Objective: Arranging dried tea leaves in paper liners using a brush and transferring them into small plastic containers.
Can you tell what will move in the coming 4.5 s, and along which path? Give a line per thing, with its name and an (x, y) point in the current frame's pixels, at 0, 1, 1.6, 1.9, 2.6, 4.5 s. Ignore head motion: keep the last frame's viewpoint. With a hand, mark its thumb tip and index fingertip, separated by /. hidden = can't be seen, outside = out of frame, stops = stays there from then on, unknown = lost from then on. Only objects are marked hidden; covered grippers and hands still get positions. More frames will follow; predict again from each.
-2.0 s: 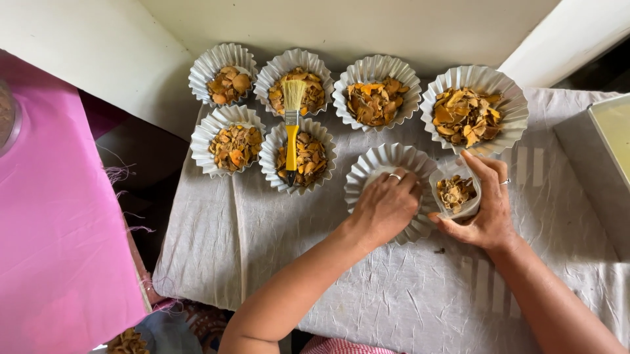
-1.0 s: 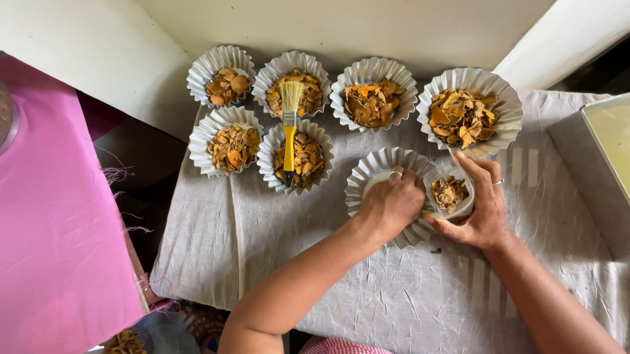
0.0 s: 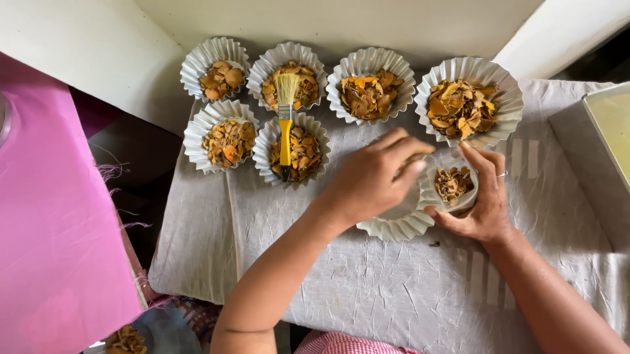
small clear plastic bag of dried leaves: (452, 183) (449, 183) (458, 195) (454, 216) (456, 241) (452, 316)
left hand: (417, 165)/(428, 155) (401, 176)/(403, 180) (457, 193)/(444, 184) (471, 300)/(454, 207) (433, 287)/(444, 243) (416, 306)/(389, 306)
right hand: (426, 212)/(464, 144) (426, 216)/(462, 144) (426, 229)/(467, 151) (425, 241)/(482, 176) (491, 234)/(478, 225) unknown

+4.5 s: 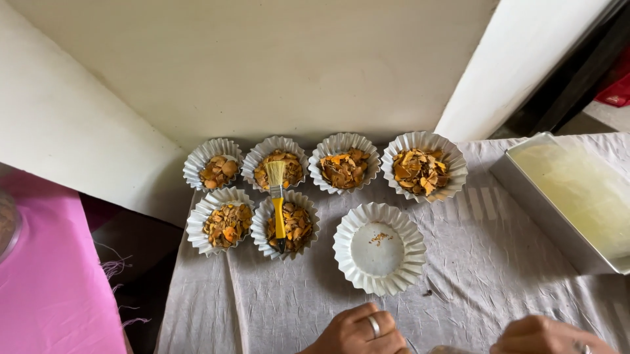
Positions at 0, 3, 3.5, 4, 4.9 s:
large fluted liner of dried leaves: hidden hidden hidden (390, 339) (202, 301)

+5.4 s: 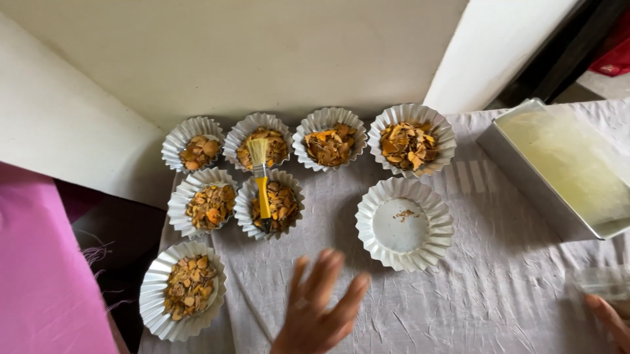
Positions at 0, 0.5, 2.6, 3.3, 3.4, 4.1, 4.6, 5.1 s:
yellow-handled brush: (262, 181) (262, 181) (316, 197) (308, 200) (303, 214) (311, 224) (273, 223) (279, 215)
small fluted liner of dried leaves: (270, 204) (269, 200) (337, 221) (329, 216) stops
left hand: (346, 282)/(356, 280) (293, 231)/(288, 218) (331, 218)/(313, 203) (306, 226)/(307, 203) (296, 239)/(306, 221) (315, 221)/(310, 206) (277, 223)/(277, 211) (279, 219)/(279, 205)

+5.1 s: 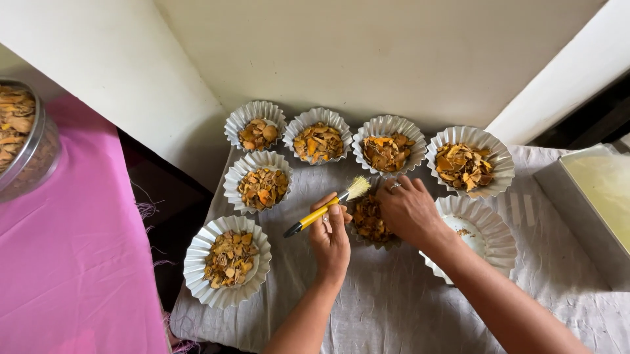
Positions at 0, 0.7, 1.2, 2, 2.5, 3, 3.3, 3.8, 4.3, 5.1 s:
yellow-handled brush: (328, 206) (328, 226) (324, 217) (326, 215) (328, 214) (326, 207) (332, 208) (332, 210) (351, 227) (352, 214)
large white fluted liner: (471, 237) (471, 237) (471, 237) (471, 237) (471, 237) (471, 237) (471, 237) (471, 237) (471, 237) (479, 247)
left hand: (335, 208)/(336, 195) (342, 222)/(340, 216) (336, 212)/(333, 207) (337, 208)/(334, 201) (345, 209)/(344, 202) (337, 203)/(339, 196) (343, 204)/(342, 194) (340, 207)/(337, 194) (363, 223)/(360, 208) (362, 214)/(361, 200)
right hand: (385, 205)/(382, 197) (385, 206)/(381, 202) (423, 222)/(418, 215) (376, 203)/(387, 206) (410, 203)/(405, 205) (474, 224)/(467, 216) (438, 227)/(432, 213) (382, 210)/(384, 205) (405, 208)/(398, 198) (471, 301)/(472, 282)

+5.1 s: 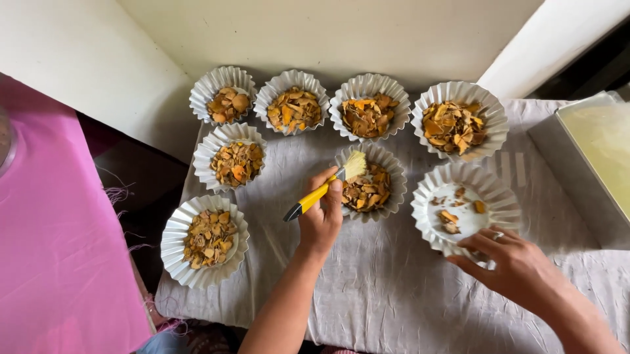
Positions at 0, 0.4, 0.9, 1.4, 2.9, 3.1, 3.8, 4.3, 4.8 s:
yellow-handled brush: (327, 186) (332, 189) (326, 192) (357, 211) (333, 196) (330, 194) (334, 196) (321, 190) (344, 198)
large white fluted liner: (466, 210) (483, 210) stops
left hand: (336, 186)/(336, 170) (343, 190)/(342, 172) (337, 190)/(333, 170) (367, 210)/(368, 194) (344, 194)/(342, 179) (340, 192)/(340, 177) (346, 192)/(350, 184) (334, 188)/(336, 175) (355, 195)/(355, 181)
right hand: (455, 266)/(458, 247) (447, 238)/(444, 216) (379, 186)/(383, 177) (417, 194)/(414, 187) (470, 208)/(471, 201) (407, 195)/(407, 184) (422, 184)/(418, 179) (394, 202)/(397, 195) (394, 181)/(393, 170)

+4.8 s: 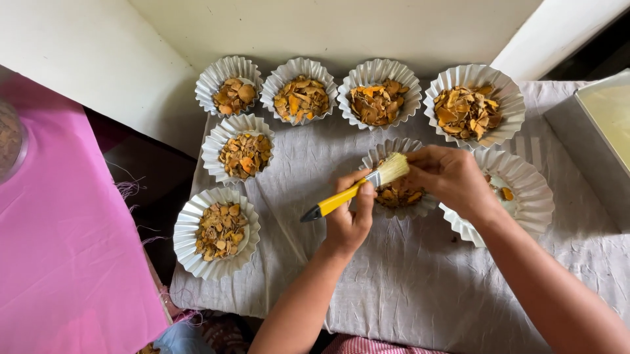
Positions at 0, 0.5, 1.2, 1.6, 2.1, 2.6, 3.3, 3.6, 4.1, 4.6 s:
yellow-handled brush: (354, 189) (361, 200) (337, 179) (342, 192) (347, 194) (339, 186) (341, 194) (349, 196) (347, 188) (344, 185)
left hand: (365, 186)/(365, 172) (375, 197)/(371, 184) (347, 177)/(342, 159) (353, 188)/(351, 169) (359, 194)/(362, 180) (349, 184)/(348, 167) (354, 192)/(354, 175) (359, 195)/(359, 179) (358, 189)/(355, 172) (352, 184)/(350, 167)
right hand: (404, 172)/(404, 160) (462, 169)/(459, 161) (379, 193)/(378, 179) (395, 175)/(396, 167) (431, 161)/(422, 159) (428, 194)/(427, 172) (401, 175)/(403, 169) (414, 165)/(416, 163) (472, 192)/(473, 179) (385, 188)/(386, 183)

